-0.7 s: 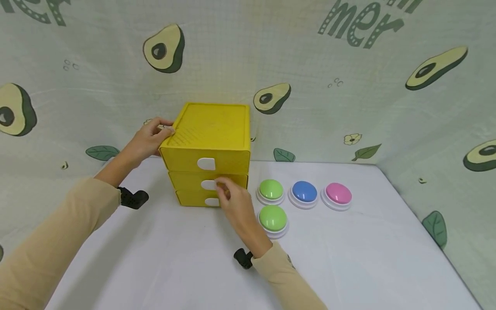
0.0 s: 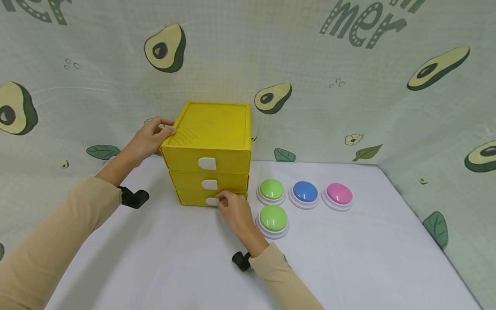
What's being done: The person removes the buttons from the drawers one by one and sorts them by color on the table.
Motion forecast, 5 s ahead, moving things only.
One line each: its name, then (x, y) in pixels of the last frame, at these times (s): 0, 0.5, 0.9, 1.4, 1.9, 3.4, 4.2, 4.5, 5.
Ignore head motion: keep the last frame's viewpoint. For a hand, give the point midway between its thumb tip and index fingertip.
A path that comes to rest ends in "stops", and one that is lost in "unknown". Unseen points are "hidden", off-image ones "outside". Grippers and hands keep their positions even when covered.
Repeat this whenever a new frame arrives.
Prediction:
yellow drawer with white handle: (211, 199) (211, 199) (211, 200) (211, 203) (209, 216) (201, 258) (201, 263) stops
right hand: (217, 201) (215, 203) (216, 203) (214, 207) (213, 221) (208, 271) (212, 240) (215, 226) (215, 220)

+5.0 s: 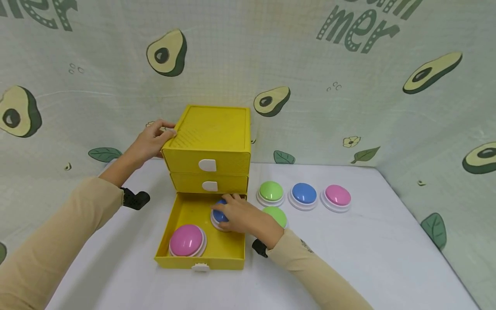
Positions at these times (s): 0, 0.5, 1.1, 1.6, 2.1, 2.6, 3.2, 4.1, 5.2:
blue button with white base: (225, 214) (224, 214) (222, 213) (253, 210) (292, 211) (307, 219) stops
right hand: (214, 221) (215, 222) (213, 217) (246, 214) (287, 215) (304, 221) (305, 225) (267, 222) (203, 234)

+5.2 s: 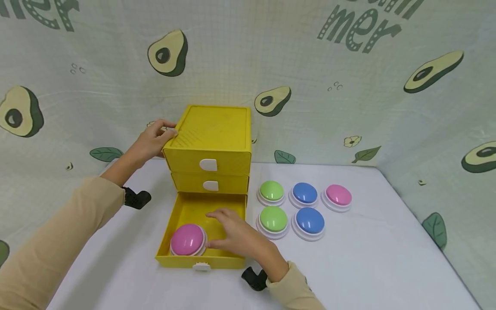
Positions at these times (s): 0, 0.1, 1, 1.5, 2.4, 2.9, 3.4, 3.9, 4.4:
pink button with white base: (188, 241) (188, 241) (188, 240) (186, 241) (198, 232) (217, 220) (250, 209) (293, 205) (330, 208)
right hand: (205, 234) (201, 235) (183, 242) (185, 244) (195, 235) (215, 221) (251, 209) (297, 205) (334, 207)

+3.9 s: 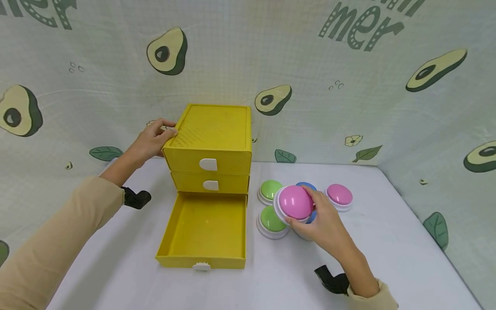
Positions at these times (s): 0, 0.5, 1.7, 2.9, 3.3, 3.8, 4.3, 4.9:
pink button with white base: (294, 205) (331, 208) (348, 225) stops
right hand: (298, 205) (335, 207) (355, 225) (292, 230) (247, 262) (202, 289) (199, 278) (202, 267)

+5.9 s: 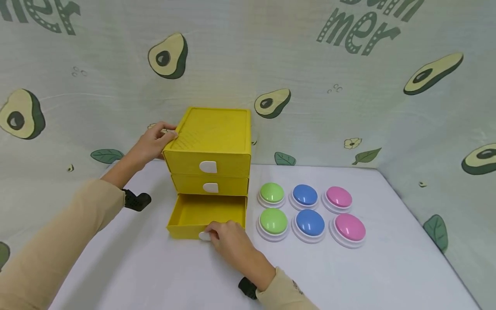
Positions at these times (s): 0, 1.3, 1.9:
yellow drawer with white handle: (206, 232) (211, 203) (211, 201)
right hand: (206, 237) (213, 204) (212, 204)

